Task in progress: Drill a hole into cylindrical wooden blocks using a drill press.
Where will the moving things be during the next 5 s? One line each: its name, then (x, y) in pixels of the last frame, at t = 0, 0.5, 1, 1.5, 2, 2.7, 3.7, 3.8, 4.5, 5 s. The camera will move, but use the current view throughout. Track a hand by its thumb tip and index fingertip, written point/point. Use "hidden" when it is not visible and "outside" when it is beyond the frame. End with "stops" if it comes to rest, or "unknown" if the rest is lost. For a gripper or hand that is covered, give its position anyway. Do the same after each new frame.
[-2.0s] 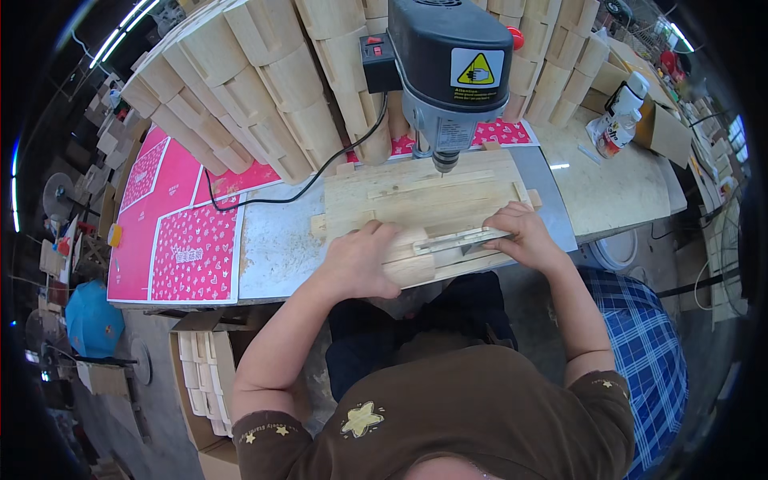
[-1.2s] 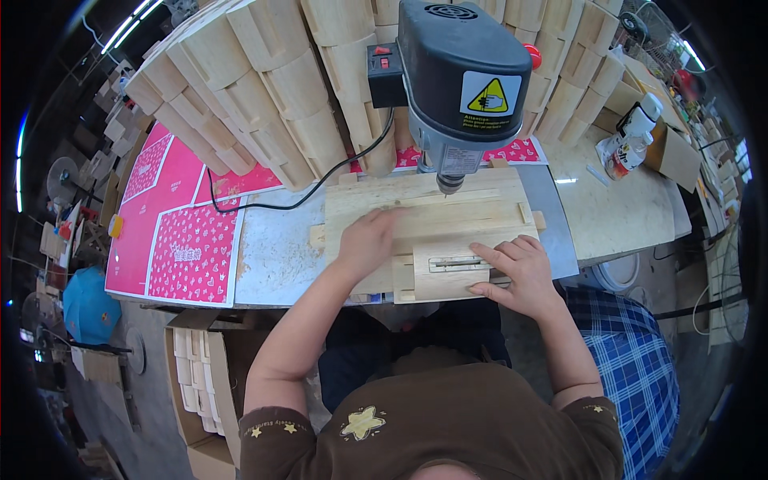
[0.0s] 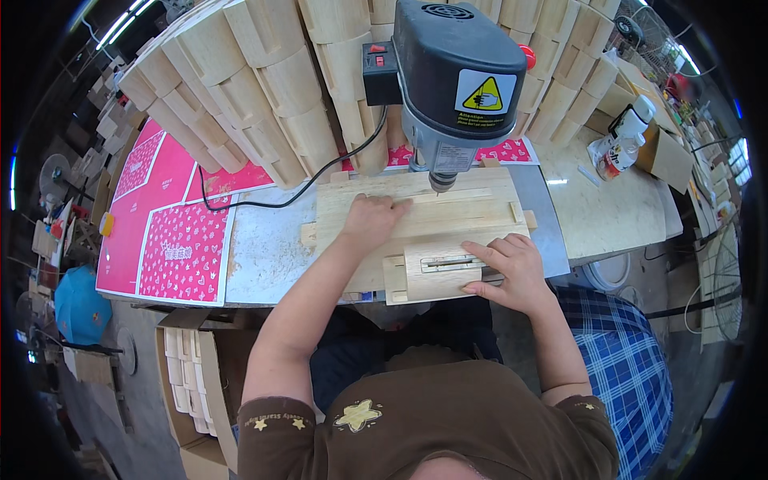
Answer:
cylindrical wooden block: (442, 271) (442, 271) (442, 272) (443, 272) (444, 272) (442, 271) (433, 213) (426, 213) stops
wooden jig with metal guide: (462, 276) (462, 276) (462, 277) (463, 277) (464, 277) (463, 275) (466, 218) (460, 217) stops
drill press lever with red knob: (528, 58) (528, 58) (528, 58) (528, 58) (528, 58) (528, 58) (528, 58) (528, 58) (525, 52) (517, 208)
left hand: (390, 216)/(408, 198) (385, 232)/(399, 211) (410, 221)/(431, 204) (375, 234)/(385, 210) (353, 234)/(359, 213) (358, 234)/(361, 219) (418, 253)/(402, 217) (409, 249)/(392, 214) (399, 247)/(389, 220) (397, 246)/(389, 221)

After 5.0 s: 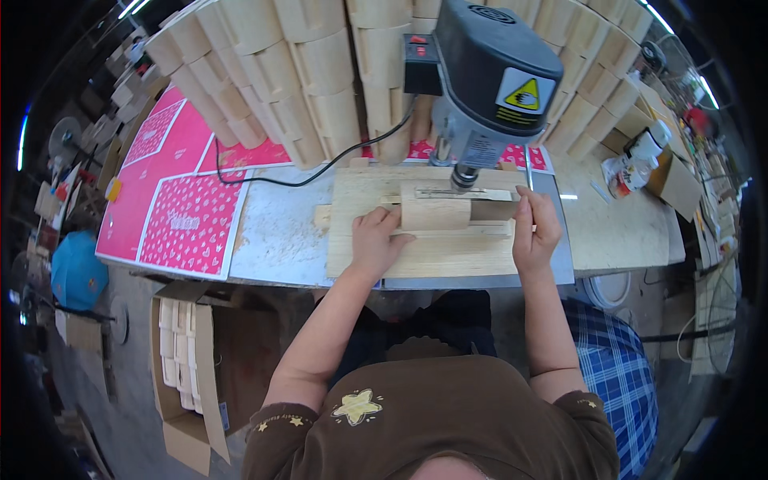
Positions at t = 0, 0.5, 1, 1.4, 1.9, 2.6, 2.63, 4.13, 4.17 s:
cylindrical wooden block: (436, 206) (445, 209) (440, 213) (430, 206) (438, 207) (350, 242) (356, 248) (434, 205) (434, 205)
wooden jig with metal guide: (470, 212) (481, 214) (467, 218) (489, 201) (482, 209) (453, 249) (451, 254) (468, 213) (468, 213)
drill press lever with red knob: (532, 211) (564, 76) (540, 202) (528, 211) (541, 66) (555, 70) stops
left hand: (409, 238)/(404, 212) (420, 239)/(414, 213) (420, 238)/(410, 222) (414, 230)/(414, 215) (424, 232)/(416, 217) (327, 236)/(323, 244) (333, 238)/(329, 247) (415, 236)/(402, 203) (414, 236)/(402, 205)
right hand: (520, 199)/(517, 191) (545, 57)/(546, 61) (526, 189)/(530, 198) (504, 200)/(514, 187) (520, 55)/(520, 58) (485, 244)/(489, 227) (484, 247)/(487, 230) (493, 194)/(506, 166) (504, 183)/(519, 156)

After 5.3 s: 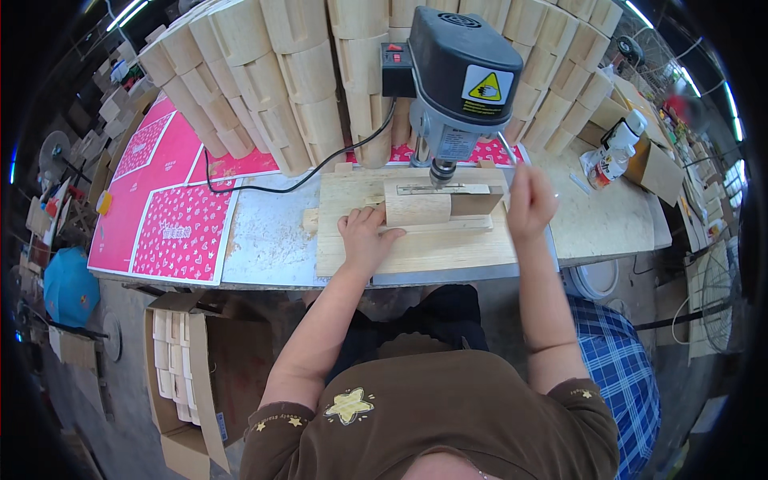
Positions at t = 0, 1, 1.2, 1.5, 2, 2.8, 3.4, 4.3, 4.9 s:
cylindrical wooden block: (418, 203) (440, 202) (437, 201) (438, 202) (354, 220) (407, 225) (427, 201) (413, 202) (442, 201)
wooden jig with metal guide: (452, 208) (474, 206) (472, 207) (473, 207) (446, 219) (451, 232) (461, 208) (447, 206) (476, 206)
drill press lever with red knob: (527, 190) (504, 203) (546, 123) (521, 62) (523, 63) (523, 63) (523, 63) (521, 194) (527, 58)
left hand: (401, 232)/(388, 206) (422, 231)/(408, 202) (420, 232)/(406, 203) (423, 230)/(411, 208) (345, 233)/(337, 227) (389, 213)/(379, 227) (412, 241)/(392, 204) (399, 235)/(382, 205) (421, 232)/(405, 202)
right hand: (512, 162)/(510, 160) (496, 187)/(494, 182) (524, 106)/(523, 114) (509, 76)/(507, 70) (483, 212)/(484, 197) (476, 222)/(476, 206) (471, 208)/(475, 177) (505, 177)/(504, 170) (514, 42)/(517, 59)

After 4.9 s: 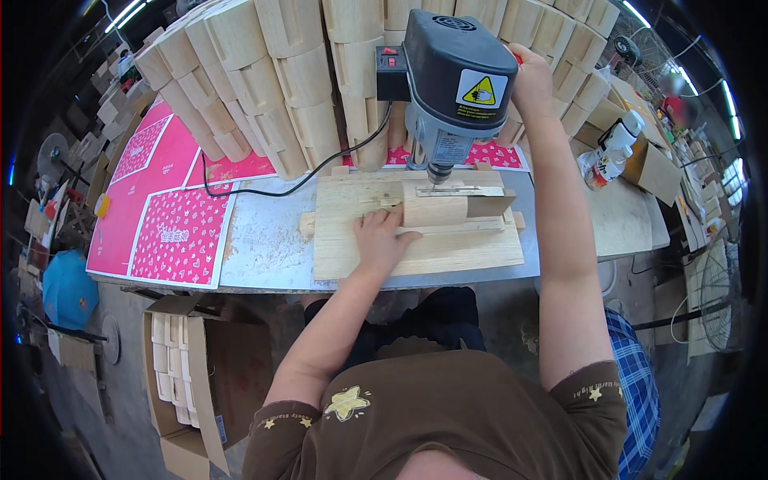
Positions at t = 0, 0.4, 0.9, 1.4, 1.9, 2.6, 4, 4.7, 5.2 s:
cylindrical wooden block: (434, 204) (427, 205) (430, 202) (434, 206) (282, 262) (180, 413) (161, 363) hidden hidden
cylindrical wooden block: (236, 36) (236, 36) (236, 36) (236, 36) (236, 36) (236, 36) (236, 36) (226, 23) (350, 205)
wooden jig with metal guide: (468, 209) (460, 209) (464, 208) (468, 208) (430, 252) (455, 227) (430, 250) (415, 252) (419, 249)
drill press lever with red knob: (517, 60) (519, 184) (536, 141) (516, 67) stops
left hand: (414, 235)/(398, 206) (412, 236)/(396, 207) (413, 236)/(396, 207) (414, 232)/(403, 212) (267, 279)/(268, 268) (178, 424)/(187, 427) (162, 363)/(162, 363) (248, 42)/(209, 35) (337, 243)/(332, 176)
right hand: (504, 44)/(507, 61) (505, 159)/(504, 171) (511, 122)/(512, 127) (482, 192)/(482, 171) (475, 238)/(475, 221) (490, 220)/(490, 203) (470, 252)/(475, 233) (453, 252)/(461, 233) (457, 247)/(462, 227)

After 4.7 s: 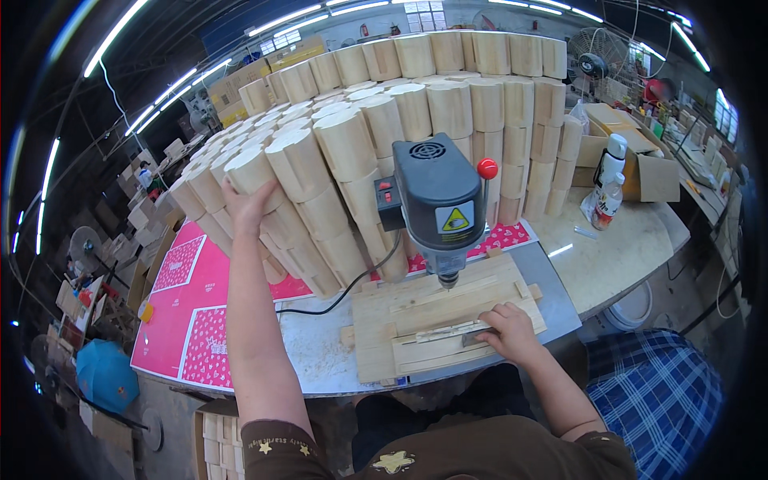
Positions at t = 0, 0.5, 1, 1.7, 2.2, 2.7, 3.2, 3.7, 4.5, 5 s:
cylindrical wooden block: (251, 174) (379, 321) (411, 350) (450, 310) (436, 310) (436, 309) (431, 313) (427, 311) (441, 307) (452, 303)
wooden jig with metal guide: (446, 346) (450, 342) (459, 339) (478, 307) (469, 306) (469, 305) (460, 309) (451, 307) (475, 297) (479, 297)
drill press lever with red knob: (487, 169) (487, 169) (487, 169) (487, 169) (487, 169) (515, 203) (498, 286) (507, 278) (506, 288) (511, 236)
left hand: (271, 182)/(236, 173) (376, 350)/(363, 296) (400, 372)/(401, 324) (441, 345)/(419, 320) (427, 339)/(412, 319) (426, 337)/(413, 317) (421, 341)/(409, 325) (415, 339)/(403, 326) (431, 332)/(420, 320) (438, 331)/(424, 318)
right hand: (480, 338)/(484, 320) (484, 333)/(484, 315) (490, 327)/(488, 310) (493, 305)/(493, 287) (485, 272)/(490, 245) (495, 189)/(509, 201) (489, 286)/(488, 269) (487, 267)/(488, 265) (488, 278)/(488, 276) (488, 223)/(500, 233)

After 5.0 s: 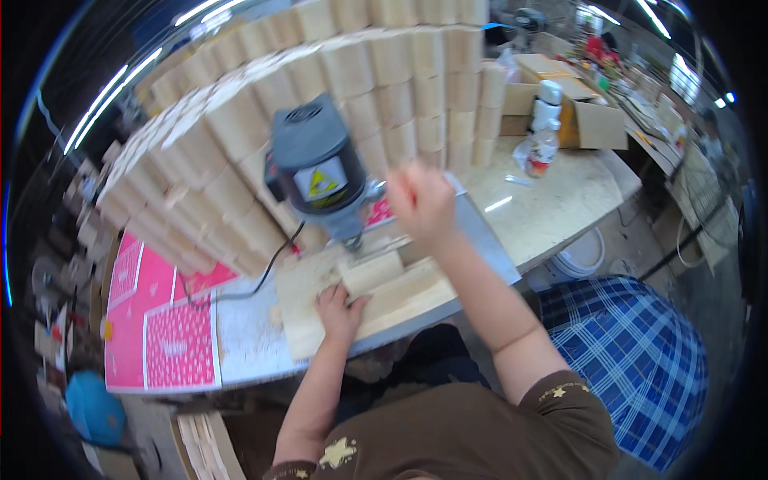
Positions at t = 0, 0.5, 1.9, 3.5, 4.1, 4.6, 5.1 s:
drill press lever with red knob: (409, 192) (373, 120) (373, 120) (411, 128) (434, 243) (424, 145) (396, 110)
right hand: (381, 180)/(398, 190) (394, 241)/(391, 221) (406, 259)/(399, 233) (385, 130)/(391, 135) (414, 231)/(411, 233) (382, 148)/(393, 150) (407, 249)/(405, 233)

